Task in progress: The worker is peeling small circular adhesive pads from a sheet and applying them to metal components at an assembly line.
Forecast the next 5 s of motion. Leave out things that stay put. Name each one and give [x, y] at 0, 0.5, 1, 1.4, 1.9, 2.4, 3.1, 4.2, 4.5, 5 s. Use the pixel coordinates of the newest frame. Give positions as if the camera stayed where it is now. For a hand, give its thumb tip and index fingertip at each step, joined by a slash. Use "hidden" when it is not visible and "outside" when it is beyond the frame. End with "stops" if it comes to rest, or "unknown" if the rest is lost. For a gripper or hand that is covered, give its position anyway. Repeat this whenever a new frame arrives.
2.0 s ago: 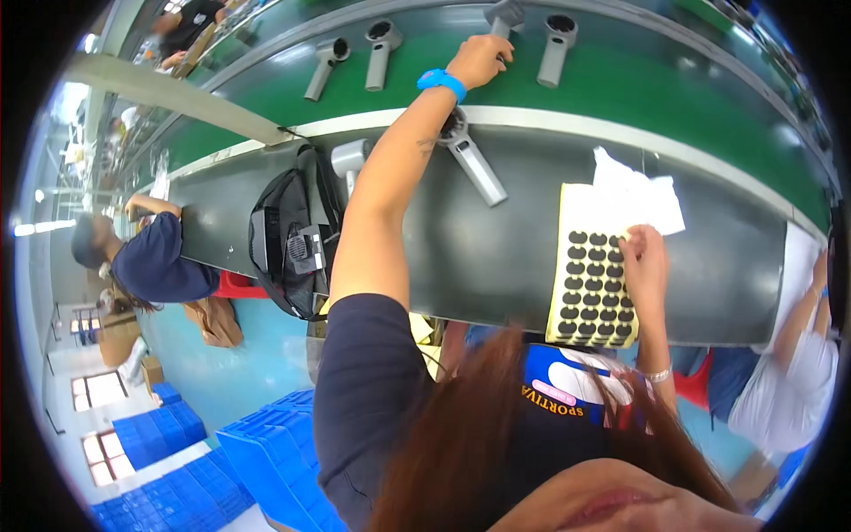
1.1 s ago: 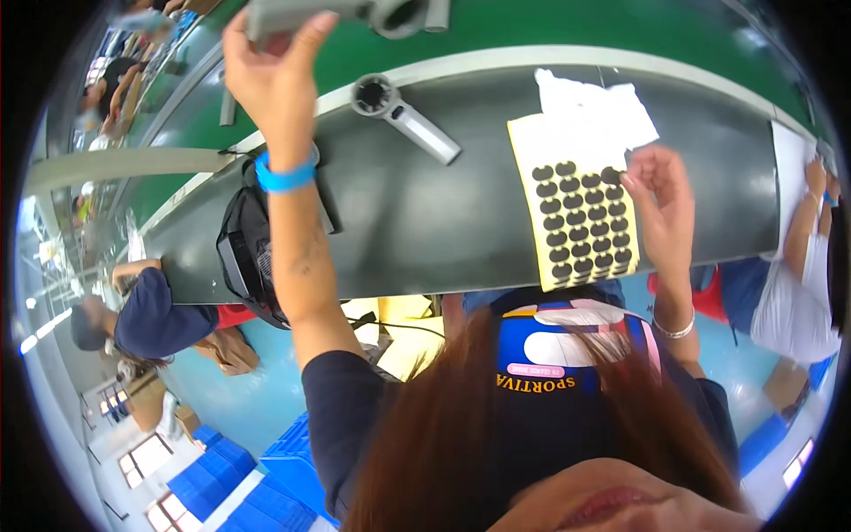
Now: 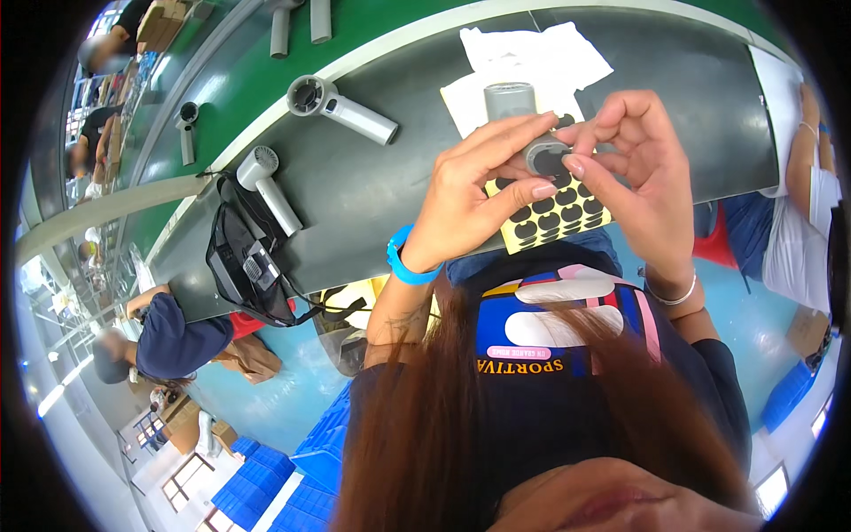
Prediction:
grey handheld fan housing: [516, 109] [514, 108] [515, 107] [512, 108] [516, 113] [511, 121] [348, 7] [283, 30] stops
grey handheld fan housing: [320, 19] [320, 19] [320, 19] [320, 19] [320, 19] [320, 19] [320, 19] [234, 71] [349, 85] [477, 120]
black round adhesive pad: hidden hidden hidden hidden hidden hidden hidden [591, 118] [563, 140] [524, 163]
left hand: [543, 184]/[550, 120] [543, 181]/[553, 124] [541, 179]/[554, 126] [539, 177]/[550, 129] [544, 178]/[556, 137] [541, 181]/[555, 143] [388, 37]/[382, 15] [210, 55]/[185, 56] [375, 88]/[328, 50] [506, 171]/[511, 134]

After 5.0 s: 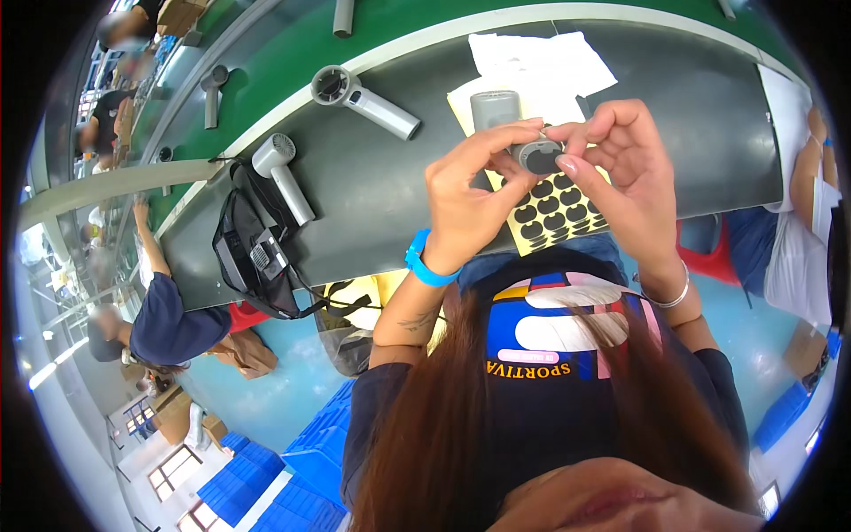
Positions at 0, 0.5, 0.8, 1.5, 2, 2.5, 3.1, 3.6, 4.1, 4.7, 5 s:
left hand: [523, 169]/[530, 133] [538, 188]/[531, 133] [536, 185]/[531, 134] [532, 179]/[529, 133] [536, 184]/[530, 134] [533, 181]/[528, 135] [535, 178]/[531, 134] [531, 172]/[531, 137] [512, 164]/[531, 143] [525, 168]/[532, 144] [529, 168]/[530, 146]

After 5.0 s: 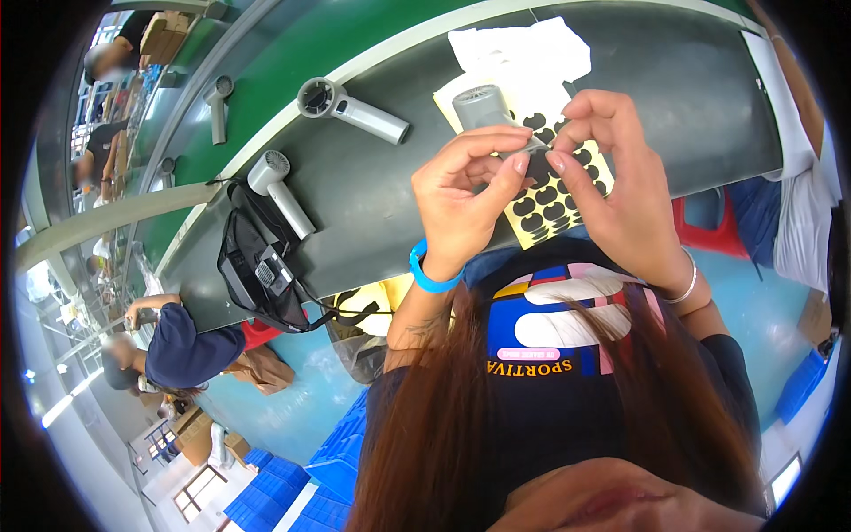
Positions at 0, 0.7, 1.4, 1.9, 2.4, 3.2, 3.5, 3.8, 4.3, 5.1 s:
grey handheld fan housing: [484, 113] [467, 117] [306, 131] outside outside stops
grey handheld fan housing: hidden hidden outside outside outside outside outside outside [499, 105] [498, 105]
yellow sheet of black pads: [533, 186] [533, 186] [533, 186] [533, 186] [515, 154] [526, 172] stops
black round adhesive pad: hidden hidden hidden hidden hidden hidden [545, 104] [578, 96] [562, 150] [552, 155]
left hand: [522, 160]/[520, 137] [504, 153]/[504, 132] [468, 119]/[470, 111] [398, 117]/[397, 104] [507, 153]/[482, 110] outside outside [463, 22]/outside [528, 164]/[524, 117] [541, 175]/[535, 125]
right hand: [563, 159]/[572, 113] [569, 127]/[565, 83] [483, 131]/[447, 102] outside [517, 113]/[516, 104] [524, 121]/[523, 115] [561, 102]/[564, 99] [593, 98]/[604, 85] [583, 148]/[604, 115] [572, 156]/[594, 124]

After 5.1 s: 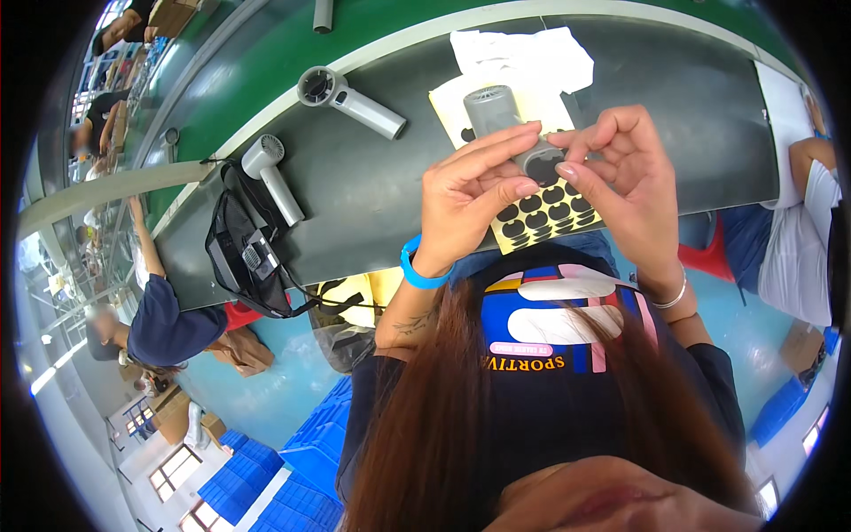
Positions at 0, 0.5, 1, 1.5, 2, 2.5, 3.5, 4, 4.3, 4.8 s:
grey handheld fan housing: [496, 114] [502, 115] [506, 117] [497, 123] outside outside outside outside stops
grey handheld fan housing: hidden hidden hidden hidden hidden hidden outside [481, 97] [475, 105] [481, 105]
black round adhesive pad: hidden hidden hidden hidden hidden hidden [506, 90] [534, 141] [525, 153] [530, 156]
left hand: [533, 185]/[532, 134] [531, 185]/[533, 138] [538, 185]/[539, 142] [523, 184]/[525, 142] outside outside outside [508, 153]/[501, 109] [518, 176]/[511, 121] [518, 176]/[520, 125]
right hand: [566, 170]/[591, 140] [566, 170]/[591, 140] [568, 173]/[590, 139] [555, 177]/[578, 132] [528, 139]/[522, 125] [490, 136]/[490, 130] [519, 91]/[522, 88] [558, 143]/[585, 98] [547, 156]/[566, 113] [554, 157]/[568, 113]

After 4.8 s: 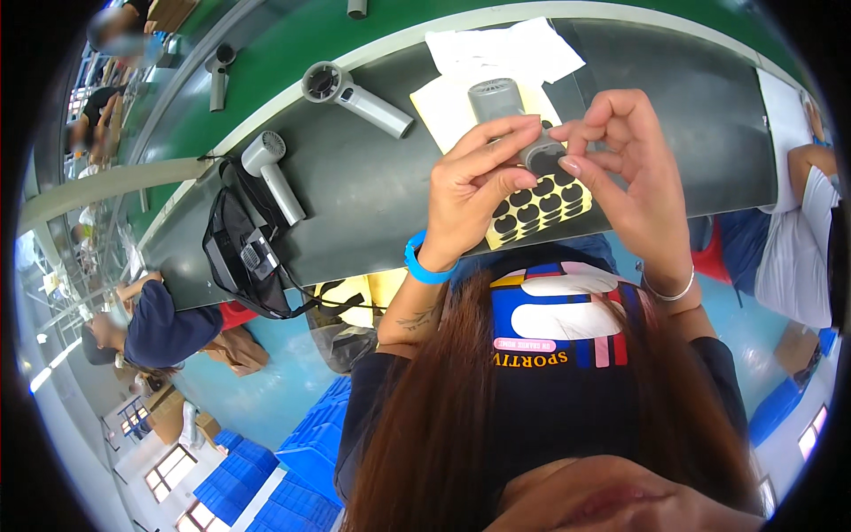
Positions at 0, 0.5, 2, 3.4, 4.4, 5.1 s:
grey handheld fan housing: [500, 106] [504, 105] [513, 108] [306, 8] stops
grey handheld fan housing: [356, 98] [356, 98] [356, 98] [356, 98] [507, 121] [524, 115]
black round adhesive pad: hidden hidden hidden [553, 129] [549, 166] [572, 161]
left hand: [531, 178]/[535, 128] [534, 178]/[537, 132] [545, 173]/[550, 143] outside [516, 155]/[510, 106] [561, 180]/[569, 127]
right hand: [570, 161]/[586, 119] [571, 162]/[585, 124] [582, 164]/[599, 123] [567, 127]/[568, 121] [569, 163]/[589, 130] [593, 167]/[613, 134]

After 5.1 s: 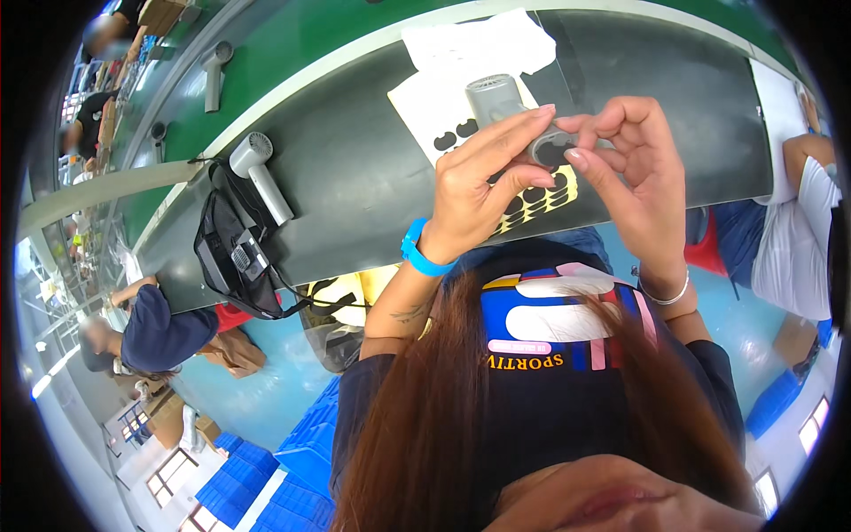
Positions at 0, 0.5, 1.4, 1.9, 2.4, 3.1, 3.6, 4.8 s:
grey handheld fan housing: [503, 106] [502, 105] [502, 105] [504, 105] [508, 110] outside outside outside
black round adhesive pad: [553, 152] [553, 150] [551, 152] [555, 152] [563, 161] outside hidden hidden
left hand: [544, 172]/[550, 117] [546, 173]/[549, 117] [546, 172]/[548, 117] [549, 173]/[550, 119] [554, 174]/[560, 130] outside [426, 6]/outside [414, 80]/[408, 69]
right hand: [575, 157]/[594, 123] [573, 157]/[593, 122] [572, 157]/[591, 123] [574, 154]/[593, 120] [586, 159]/[613, 111] [409, 348]/[318, 345] [246, 444]/[172, 419] [473, 104]/[467, 101]

